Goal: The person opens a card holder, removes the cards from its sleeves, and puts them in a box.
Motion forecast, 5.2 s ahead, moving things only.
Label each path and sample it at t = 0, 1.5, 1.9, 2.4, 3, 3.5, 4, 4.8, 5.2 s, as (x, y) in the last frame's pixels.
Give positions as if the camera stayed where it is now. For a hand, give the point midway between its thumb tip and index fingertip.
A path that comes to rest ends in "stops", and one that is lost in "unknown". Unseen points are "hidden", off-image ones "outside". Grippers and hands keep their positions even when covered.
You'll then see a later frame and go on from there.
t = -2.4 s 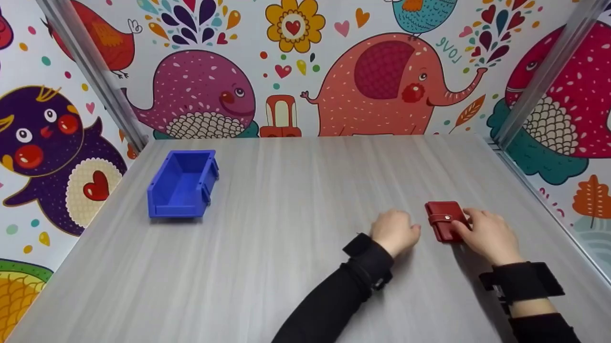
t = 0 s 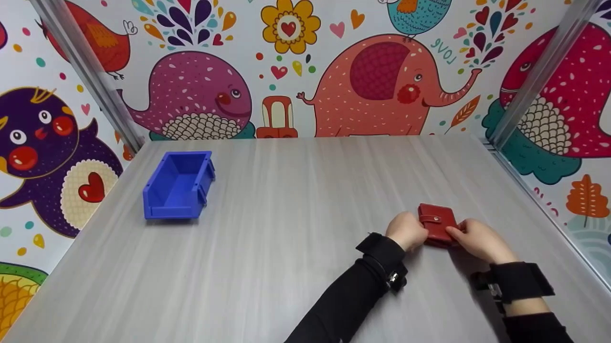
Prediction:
red card holder: (437, 224) (361, 201) (347, 203) (336, 205) (334, 208) (334, 210) (334, 210) (334, 215) (334, 216)
left hand: (419, 239) (348, 216) (333, 218) (323, 223) (322, 225) stops
right hand: (452, 239) (375, 212) (359, 215) (348, 216) (347, 220) (347, 221) (348, 222) (347, 226) (347, 228)

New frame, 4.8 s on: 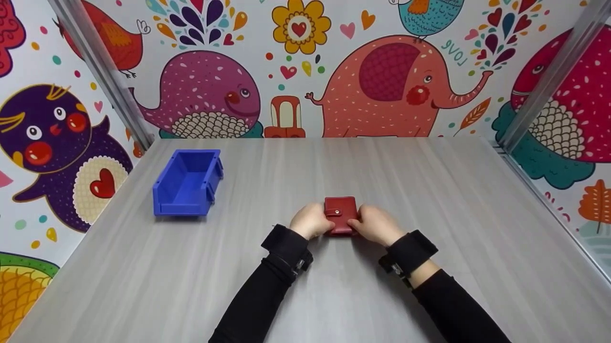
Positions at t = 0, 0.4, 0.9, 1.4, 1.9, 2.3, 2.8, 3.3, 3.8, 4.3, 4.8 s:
left hand: (329, 228) (329, 229) (339, 227) (357, 231) (338, 232) (326, 225) (320, 216) (322, 216) (322, 216) (323, 217) (325, 220)
right hand: (354, 227) (354, 228) (357, 204) (350, 203) (362, 211) (355, 210) (359, 222) (356, 230) (355, 230) (356, 228) (354, 221)

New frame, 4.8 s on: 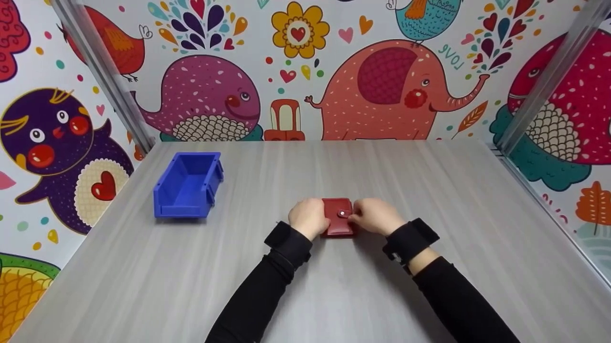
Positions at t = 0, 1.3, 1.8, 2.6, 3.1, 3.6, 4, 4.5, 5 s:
red card holder: (337, 217) (333, 218) (336, 217) (338, 217) (338, 217) (339, 218) (341, 217) (356, 218) (356, 218)
left hand: (324, 222) (324, 224) (325, 223) (326, 224) (326, 224) (325, 224) (329, 224) (351, 222) (352, 219)
right hand: (353, 222) (344, 217) (344, 217) (359, 211) (370, 215) (372, 220) stops

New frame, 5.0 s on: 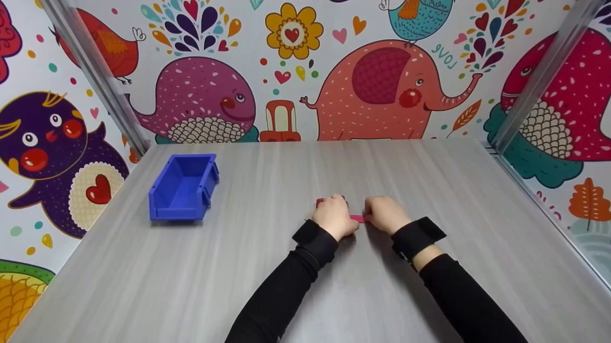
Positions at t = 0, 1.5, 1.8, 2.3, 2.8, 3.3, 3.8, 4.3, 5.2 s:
red card holder: (352, 218) (329, 219) (326, 218) (320, 218) stops
left hand: (348, 219) (309, 212) (301, 216) (287, 224) stops
right hand: (368, 221) (367, 221) (367, 221) (367, 221) (367, 221) (367, 221) (367, 221) (367, 221) (345, 219)

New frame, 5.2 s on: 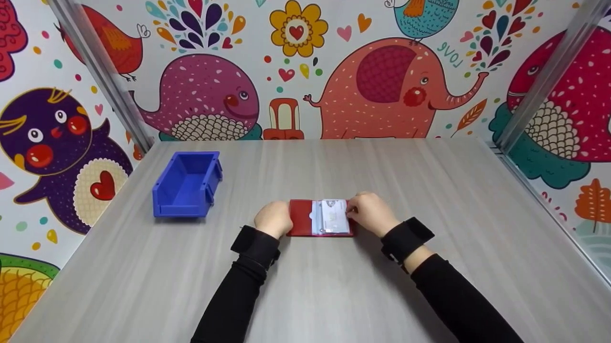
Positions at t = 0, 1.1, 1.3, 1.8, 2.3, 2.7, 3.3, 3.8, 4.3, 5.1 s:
left hand: (287, 224) (287, 222) (290, 217) (308, 217) (317, 219) stops

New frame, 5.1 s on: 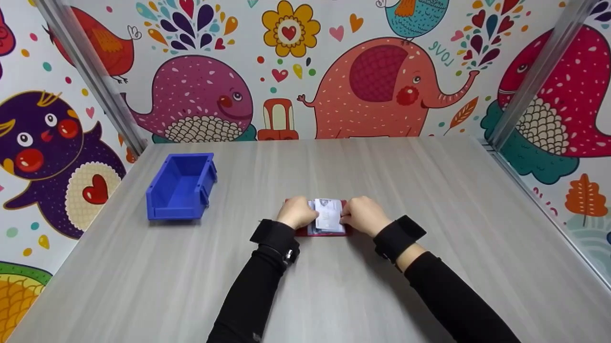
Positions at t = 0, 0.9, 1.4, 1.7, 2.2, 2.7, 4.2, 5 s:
white printed card: (327, 214) (315, 213) (307, 210) (303, 207) (270, 191) (229, 178) (178, 177) (183, 183)
left hand: (312, 218) (298, 216) (294, 215) (287, 211) (253, 196) (214, 182) (159, 183) (164, 188)

